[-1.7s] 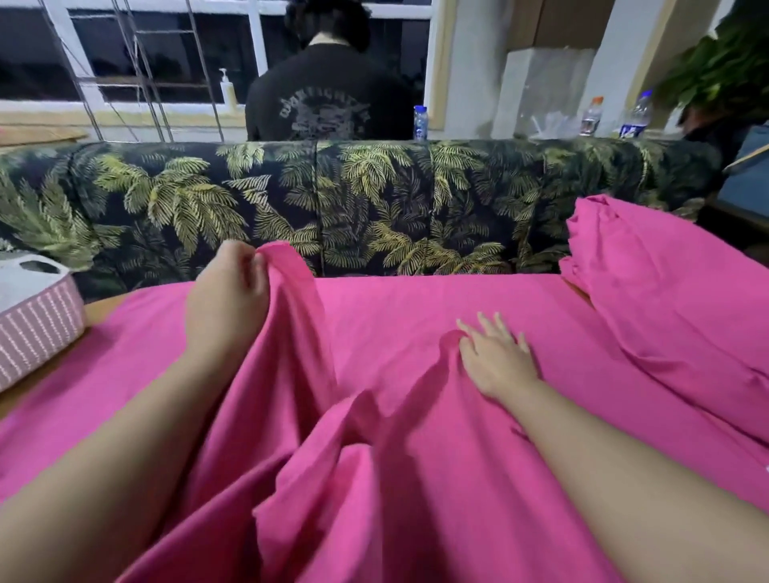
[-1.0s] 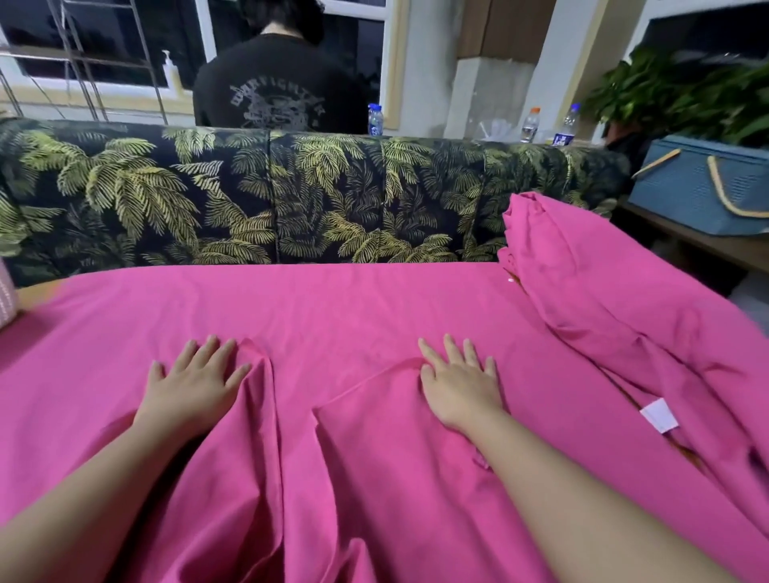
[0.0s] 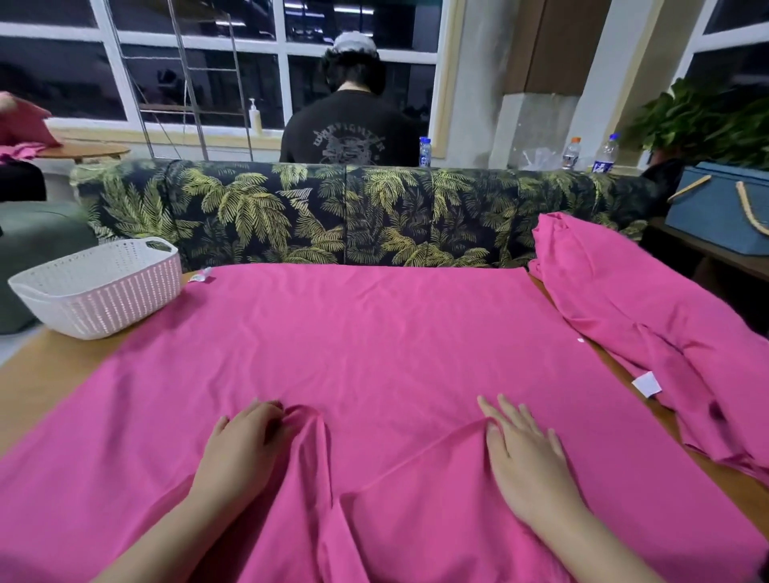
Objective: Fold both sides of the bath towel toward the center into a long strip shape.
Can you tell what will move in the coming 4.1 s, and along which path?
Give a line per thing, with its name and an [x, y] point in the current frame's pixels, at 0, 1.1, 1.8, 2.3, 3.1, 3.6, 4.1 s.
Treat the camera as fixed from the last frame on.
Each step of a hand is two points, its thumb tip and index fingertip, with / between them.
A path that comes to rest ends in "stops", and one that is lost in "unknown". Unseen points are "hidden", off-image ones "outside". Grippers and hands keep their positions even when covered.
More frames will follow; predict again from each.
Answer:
pink bath towel: [367, 421] [332, 370] [328, 364] [325, 366] [346, 389] [359, 362] [371, 368]
white plastic basket: [102, 287] [98, 295] [91, 295] [86, 293] [112, 289] stops
left hand: [293, 422]/[289, 423] [161, 306]/[165, 271] [148, 305]/[138, 274] [156, 303]/[145, 273] [296, 372]/[270, 368] [223, 247]/[228, 250] [274, 324]/[270, 303]
right hand: [491, 420]/[479, 386] [328, 352]/[337, 328] [326, 352]/[335, 327] [327, 351]/[337, 327] [429, 386]/[427, 372] [504, 255]/[509, 267] [498, 330]/[504, 318]

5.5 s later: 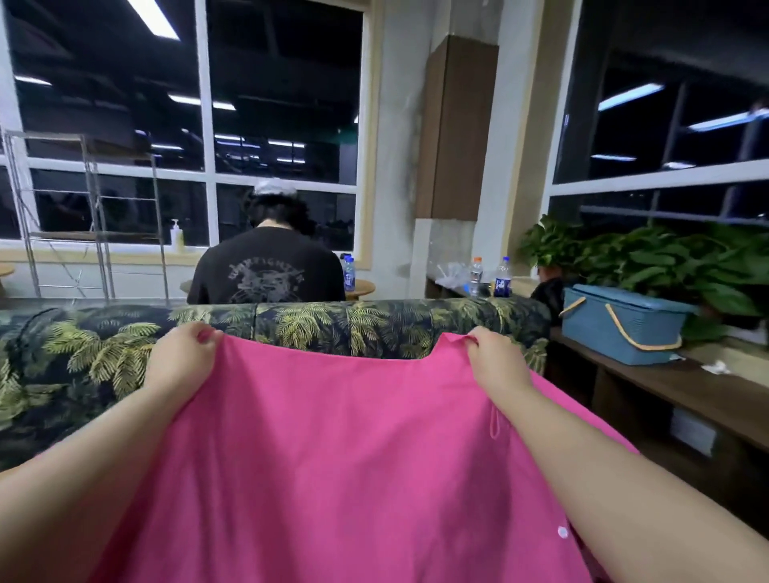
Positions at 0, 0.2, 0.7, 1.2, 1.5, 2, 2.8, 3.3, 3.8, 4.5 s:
pink bath towel: [348, 469] [339, 439] [335, 467] [367, 472] [387, 473] [391, 479] [392, 488] [389, 492] [386, 493] [355, 483]
left hand: [217, 333]/[216, 337] [221, 344]/[221, 353] [240, 428]/[239, 431] [365, 425]/[368, 421] [385, 416]/[381, 420] [376, 426]/[373, 436] [374, 432]/[370, 439] [375, 419]/[372, 422] [366, 421]/[370, 421] [454, 442]/[455, 431]
right hand: [474, 340]/[469, 345] [450, 343]/[452, 343] [429, 405]/[431, 410] [436, 415]/[440, 423] [446, 407]/[449, 416] [446, 415]/[451, 417] [435, 421]/[444, 405] [461, 425]/[453, 425] [459, 423]/[448, 421] [468, 450]/[473, 426]

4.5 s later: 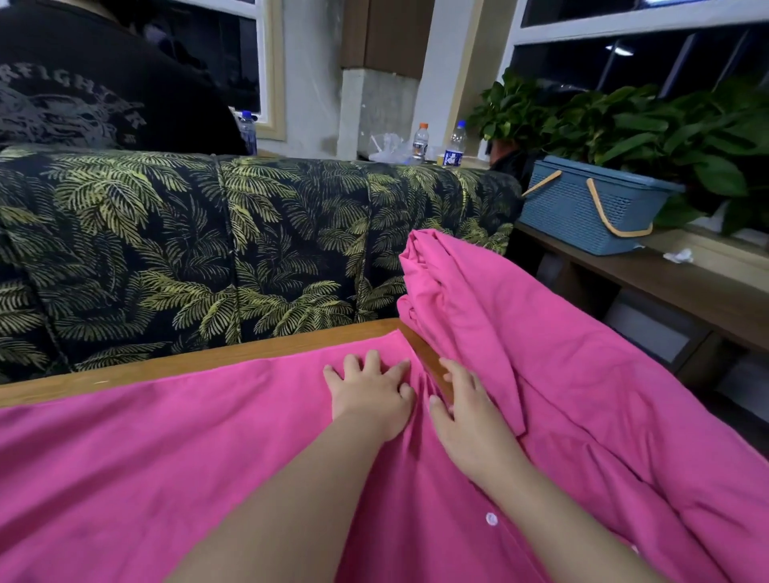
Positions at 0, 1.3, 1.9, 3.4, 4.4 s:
pink bath towel: [240, 463] [354, 491] [370, 474] [302, 485] outside
left hand: [406, 377]/[404, 357] [417, 370]/[415, 348] [391, 329]/[391, 330] [464, 424]/[440, 390] [472, 440]/[443, 393]
right hand: [430, 394]/[437, 354] [480, 458]/[491, 435] [483, 476]/[461, 447] [488, 464]/[490, 418] outside

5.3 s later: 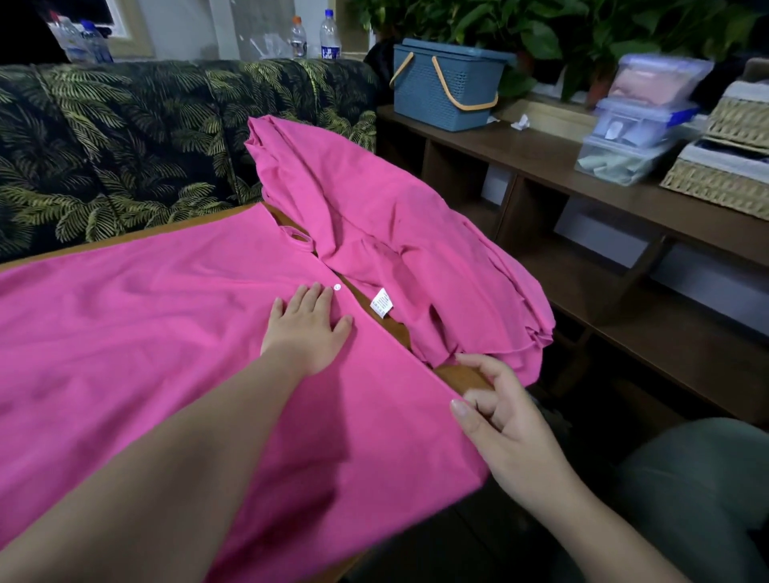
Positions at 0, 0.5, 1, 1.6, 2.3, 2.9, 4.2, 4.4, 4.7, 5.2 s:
pink bath towel: [204, 379] [195, 378] [189, 397] [204, 401] [92, 497] outside outside outside outside outside
left hand: [345, 313]/[327, 282] [374, 336]/[354, 306] [386, 359]/[363, 319] [385, 359]/[362, 320] [355, 441]/[343, 391] outside outside outside outside unknown
right hand: [450, 406]/[450, 363] [466, 512]/[463, 416] [472, 434]/[478, 393] [499, 494]/[499, 461] [423, 534]/[419, 505] outside outside outside outside outside

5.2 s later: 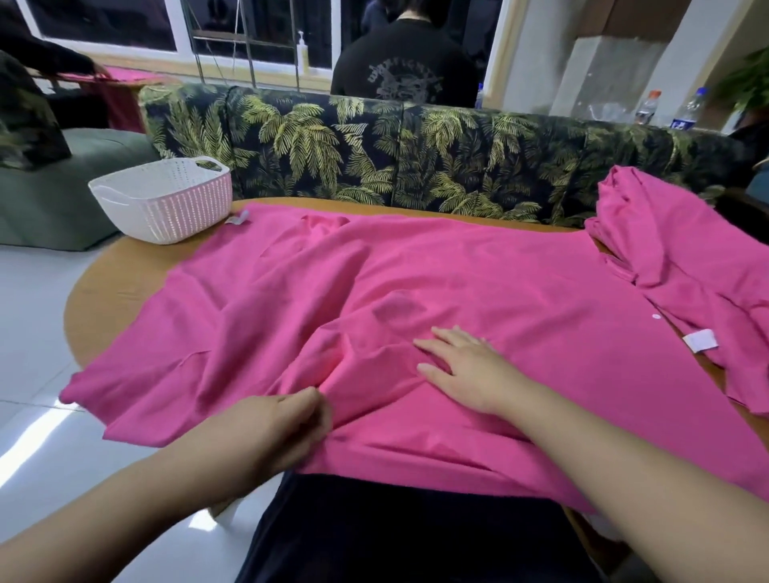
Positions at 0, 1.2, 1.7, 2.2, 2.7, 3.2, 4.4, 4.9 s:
pink bath towel: [402, 349] [374, 349] [379, 354] [367, 361] [366, 354] [342, 331] [323, 306] [353, 291]
left hand: [330, 432]/[320, 439] [156, 394]/[162, 371] [144, 470]/[150, 394] [32, 376]/[44, 394] [62, 401]/[81, 382] [198, 355]/[185, 348] [254, 262]/[247, 266] [292, 244]/[279, 254]
right hand: [418, 364]/[413, 337] [331, 351]/[330, 325] [331, 351]/[330, 325] [331, 350]/[330, 325] [327, 322]/[340, 334] [289, 253]/[292, 246] [315, 239]/[338, 223] [342, 230]/[353, 217]

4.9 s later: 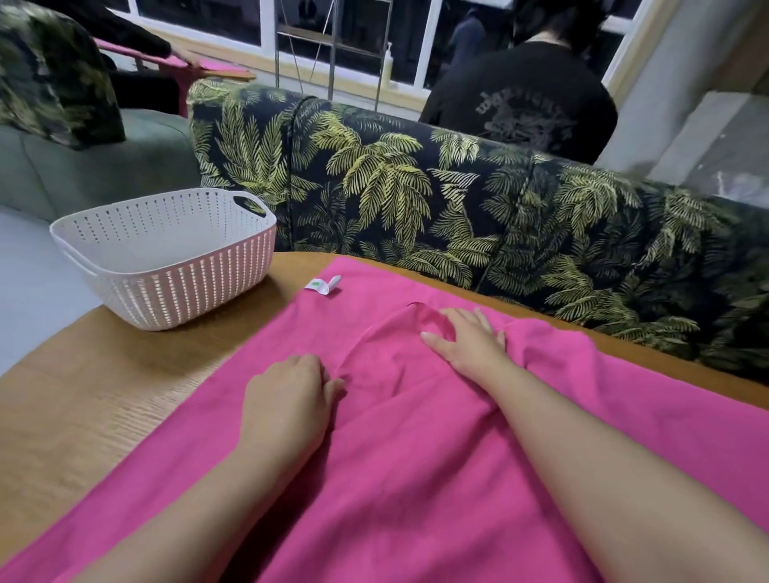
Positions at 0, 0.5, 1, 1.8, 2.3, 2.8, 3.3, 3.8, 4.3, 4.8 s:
pink bath towel: [427, 457] [414, 472] [372, 407] [351, 356] [336, 352] [339, 350] [337, 361] [348, 380] [323, 431] [325, 469]
left hand: [345, 368]/[322, 380] [299, 420]/[272, 432] [240, 269]/[251, 285] [270, 331]/[268, 309] [240, 303]/[238, 301] [243, 325]/[241, 294] [217, 330]/[222, 310] [212, 339]/[221, 327] [183, 420]/[137, 419] [108, 424]/[89, 449]
right hand: [420, 332]/[437, 310] [400, 285]/[409, 283] [422, 196]/[414, 191] [358, 230]/[357, 237] [331, 244]/[330, 253] [326, 249]/[323, 256] [332, 242]/[333, 242] [305, 278]/[311, 272] [280, 301]/[285, 277] [233, 360]/[247, 325]

